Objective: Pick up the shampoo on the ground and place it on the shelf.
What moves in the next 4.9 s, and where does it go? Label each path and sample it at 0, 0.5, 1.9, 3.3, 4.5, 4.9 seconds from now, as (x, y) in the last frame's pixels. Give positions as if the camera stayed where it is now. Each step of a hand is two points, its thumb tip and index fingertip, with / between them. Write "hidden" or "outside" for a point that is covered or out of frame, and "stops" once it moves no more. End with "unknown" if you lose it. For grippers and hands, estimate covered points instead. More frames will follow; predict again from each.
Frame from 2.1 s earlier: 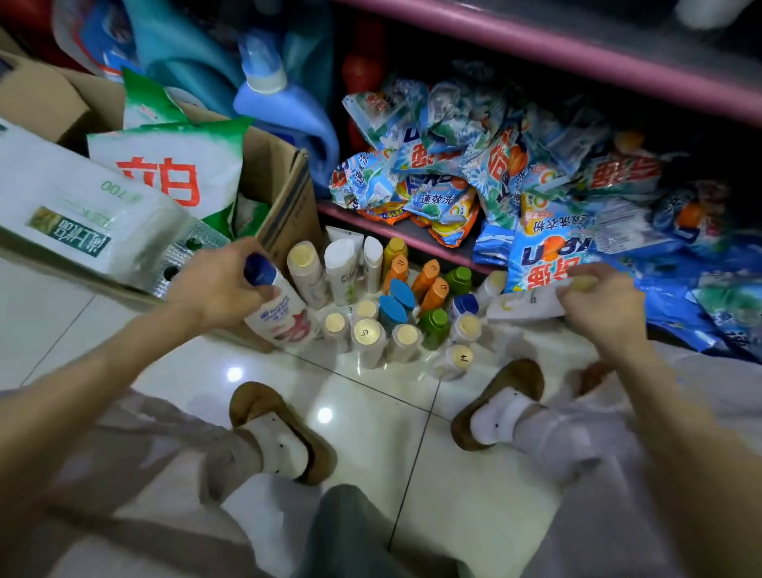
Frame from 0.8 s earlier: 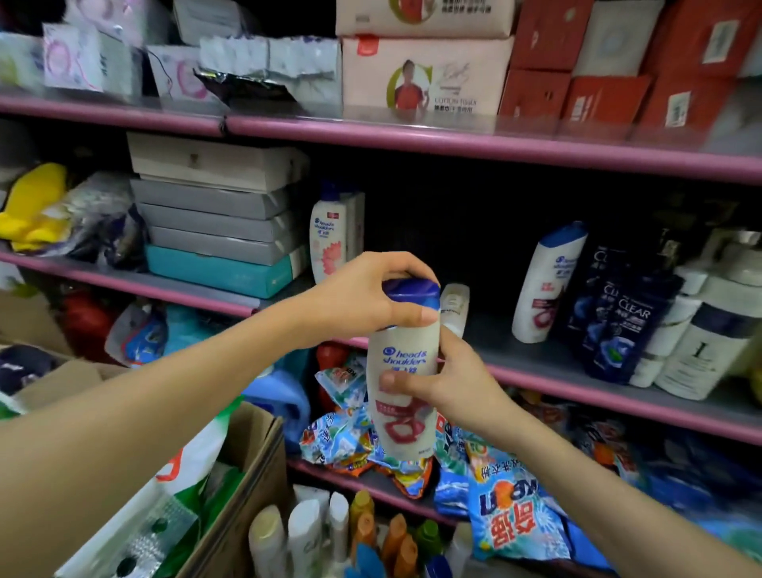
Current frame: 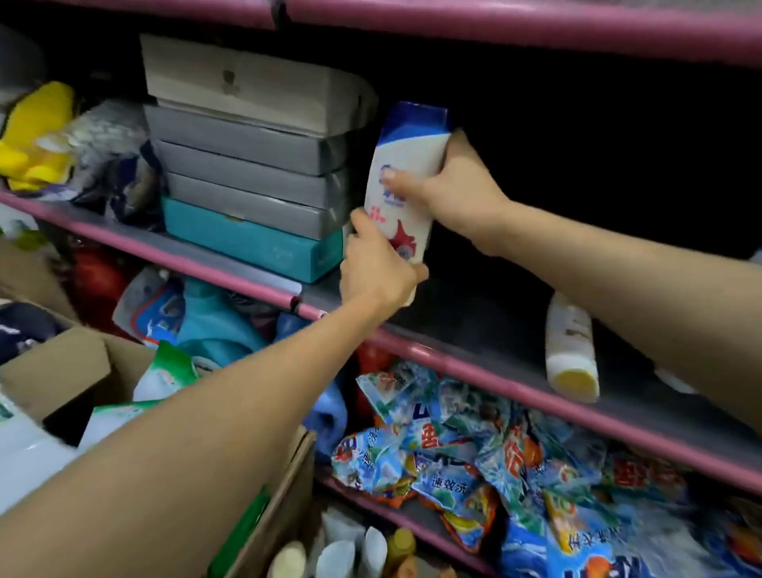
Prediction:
white Head & Shoulders bottle with blue cap: (402, 197) (388, 215) (395, 219) stops
white Head & Shoulders bottle with blue cap: hidden hidden outside (584, 246) (355, 218) (358, 222)
left hand: (424, 266)/(373, 228) (407, 267)/(365, 238) outside/(702, 281) (574, 274)/(564, 209) (392, 253)/(334, 228) (387, 258)/(336, 231)
right hand: (382, 176)/(418, 143) (380, 136)/(390, 130) outside (601, 172)/(600, 100) (383, 114)/(389, 141) (376, 278)/(393, 248)

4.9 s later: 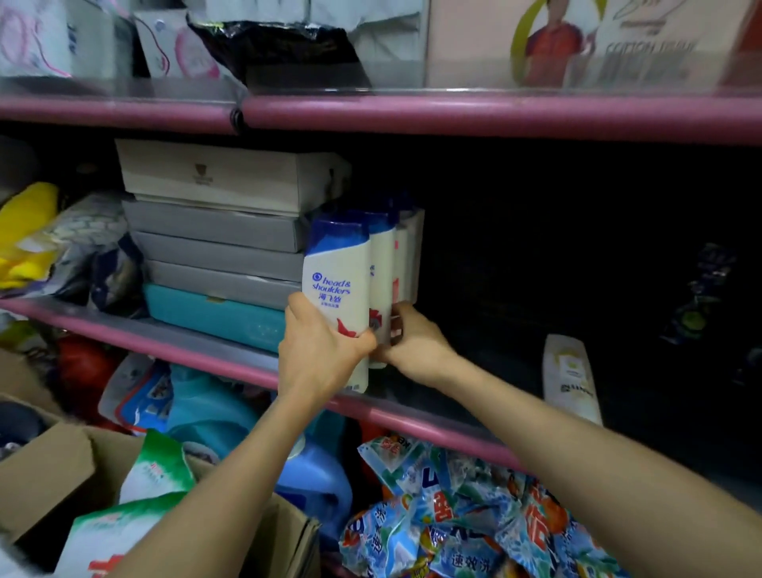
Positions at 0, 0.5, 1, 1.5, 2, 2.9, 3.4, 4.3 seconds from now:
white Head & Shoulders bottle with blue cap: (380, 286) (381, 283) (383, 282) (385, 279) (413, 292) stops
small Pantene bottle with yellow label: (570, 380) (570, 380) (570, 380) (570, 380) (570, 380) (582, 368) (552, 344) (413, 318)
left hand: (372, 329)/(317, 307) (371, 327)/(319, 307) (371, 328)/(320, 307) (371, 328)/(320, 304) (368, 350)/(329, 336) (589, 453)/(548, 377) (589, 430)/(514, 361) (417, 377)/(384, 380)
right hand: (363, 349)/(378, 313) (363, 342)/(376, 328) (362, 345)/(374, 327) (360, 344)/(375, 325) (404, 350)/(407, 328) (579, 403)/(571, 349) (527, 319)/(566, 295) (402, 359)/(415, 342)

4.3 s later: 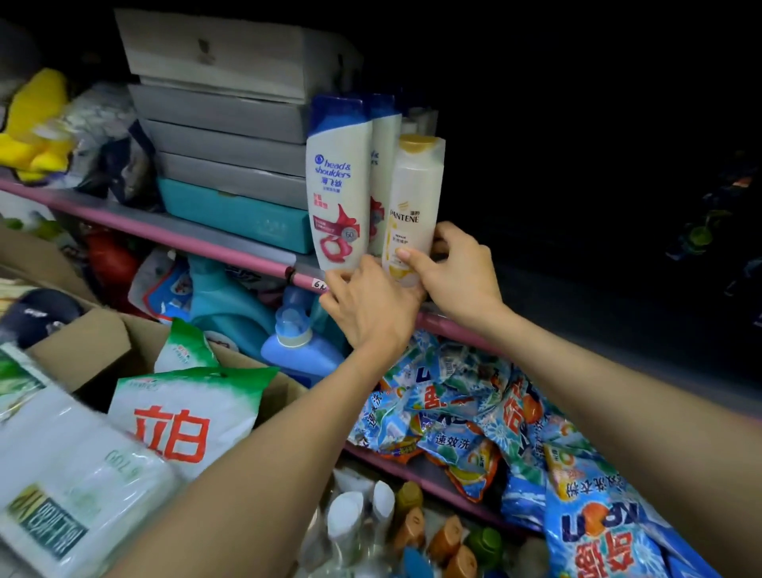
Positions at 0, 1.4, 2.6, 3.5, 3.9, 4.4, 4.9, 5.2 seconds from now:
large Pantene bottle with teal label: hidden outside outside (573, 341) (627, 217) (602, 233) (538, 254) (538, 254)
small Pantene bottle with yellow label: hidden outside outside outside outside outside (605, 286) (472, 214)
left hand: (414, 268)/(383, 272) (385, 437)/(392, 438) outside (669, 284)/(578, 216) (755, 125)/(701, 96) (714, 167)/(672, 105) (521, 256)/(522, 289) (402, 239)/(377, 223)
right hand: (400, 249)/(415, 237) (412, 411)/(398, 388) outside (662, 536)/(668, 536) (649, 523)/(658, 534) (717, 550)/(725, 554) (615, 182)/(629, 192) (488, 142)/(502, 126)

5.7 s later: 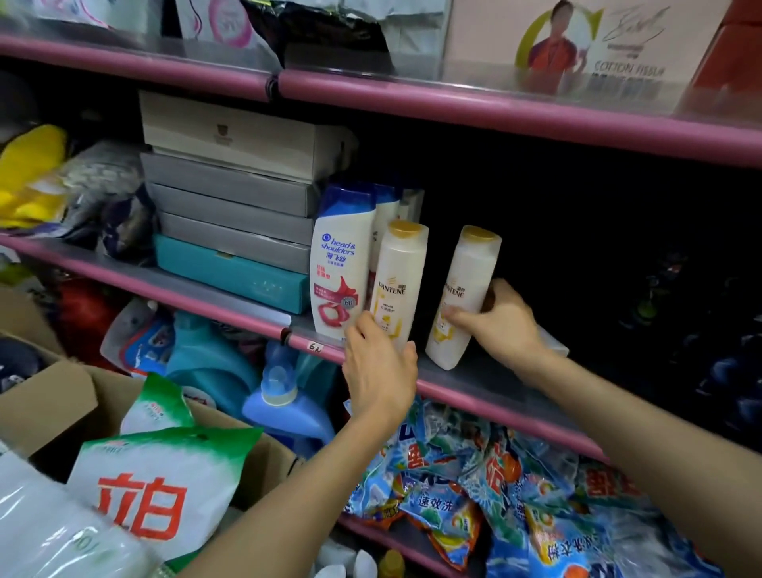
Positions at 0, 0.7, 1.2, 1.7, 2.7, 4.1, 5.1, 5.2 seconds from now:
large Pantene bottle with teal label: (550, 343) (550, 343) (550, 343) (550, 343) (522, 332) (520, 294) (442, 237) (446, 238)
small Pantene bottle with yellow label: (463, 298) (429, 274) (419, 272) (420, 270) (418, 280) stops
left hand: (409, 338)/(374, 315) (405, 341)/(366, 331) (403, 341)/(367, 332) (402, 342)/(365, 333) (529, 343)/(503, 337) (443, 333)/(416, 322) (410, 341)/(372, 318) (407, 342)/(372, 319)
right hand: (441, 307)/(467, 287) (400, 333)/(409, 315) (401, 327)/(403, 310) (402, 327)/(405, 313) (500, 350)/(519, 351) (464, 340)/(493, 319) (416, 294)/(433, 280) (420, 292)/(437, 279)

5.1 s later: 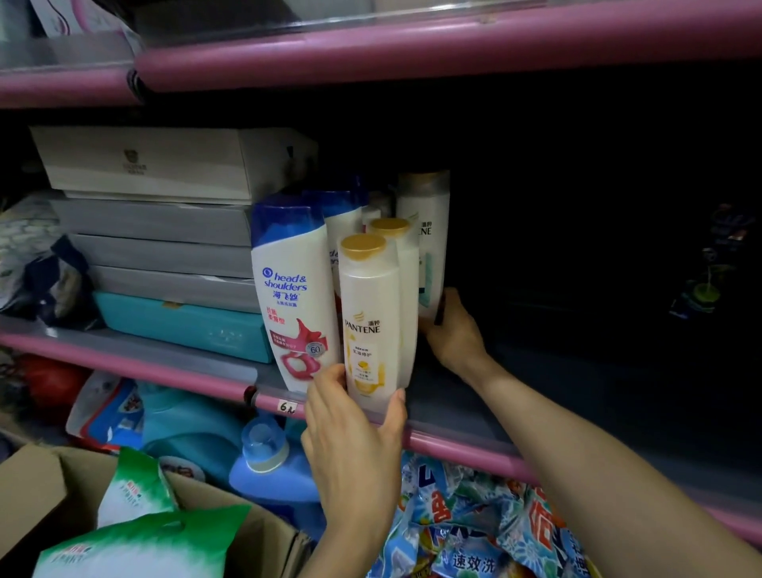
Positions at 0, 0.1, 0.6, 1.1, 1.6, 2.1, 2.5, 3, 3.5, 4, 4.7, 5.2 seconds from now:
large Pantene bottle with teal label: (424, 244) (432, 244) (437, 229) stops
small Pantene bottle with teal label: hidden hidden hidden hidden hidden outside outside outside outside (702, 462) (689, 426) (689, 426)
left hand: (402, 387)/(349, 363) (399, 388)/(350, 364) (405, 395)/(355, 365) (403, 396)/(353, 368) (397, 433)/(351, 402) outside outside outside outside outside/(523, 576) outside (694, 530)/(638, 411)
right hand: (409, 314)/(428, 294) (414, 310)/(433, 290) (424, 293)/(440, 272) (425, 292)/(440, 274) (442, 345)/(459, 300) outside outside outside outside outside outside outside

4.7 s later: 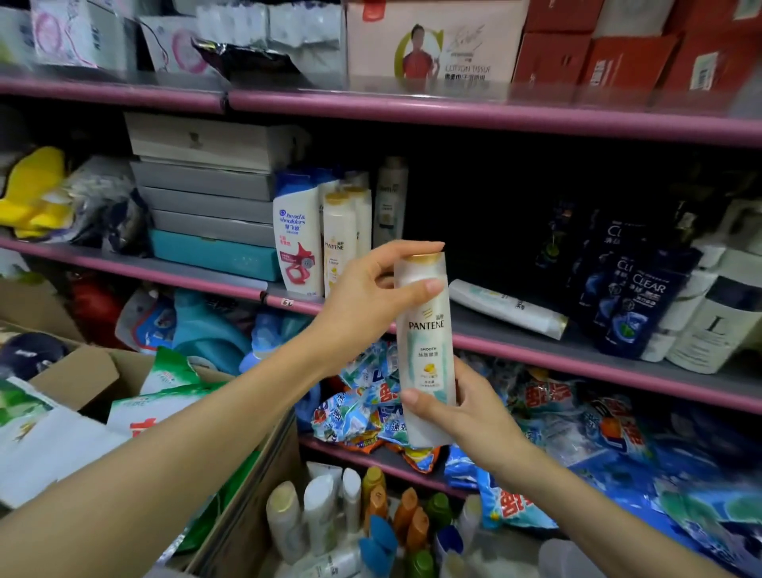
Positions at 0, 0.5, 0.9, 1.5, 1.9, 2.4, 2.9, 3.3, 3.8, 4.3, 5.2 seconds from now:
small Pantene bottle with teal label: (425, 348) (418, 356) (430, 238) (383, 229) (379, 230) stops
small Pantene bottle with teal label: (507, 309) (507, 309) (507, 309) (507, 309) (507, 309) (507, 309) (507, 309) (462, 291) (502, 306) (477, 307) (474, 269)
left hand: (437, 279)/(441, 249) (428, 277)/(420, 246) (357, 255)/(333, 242) (360, 283)/(321, 263) (356, 292)/(322, 272) (356, 290)/(324, 274) (355, 291)/(326, 275) (371, 286)/(336, 269) (500, 321)/(481, 282) (493, 356)/(497, 301) (497, 266)/(490, 248)
right hand: (400, 392)/(406, 357) (401, 391)/(405, 339) (409, 272)/(426, 247) (367, 272)/(382, 257) (370, 271)/(375, 260) (368, 273)/(373, 261) (368, 273)/(373, 260) (452, 286)/(454, 253) (533, 306)/(533, 285) (503, 332)/(518, 322) (485, 211)/(481, 223)

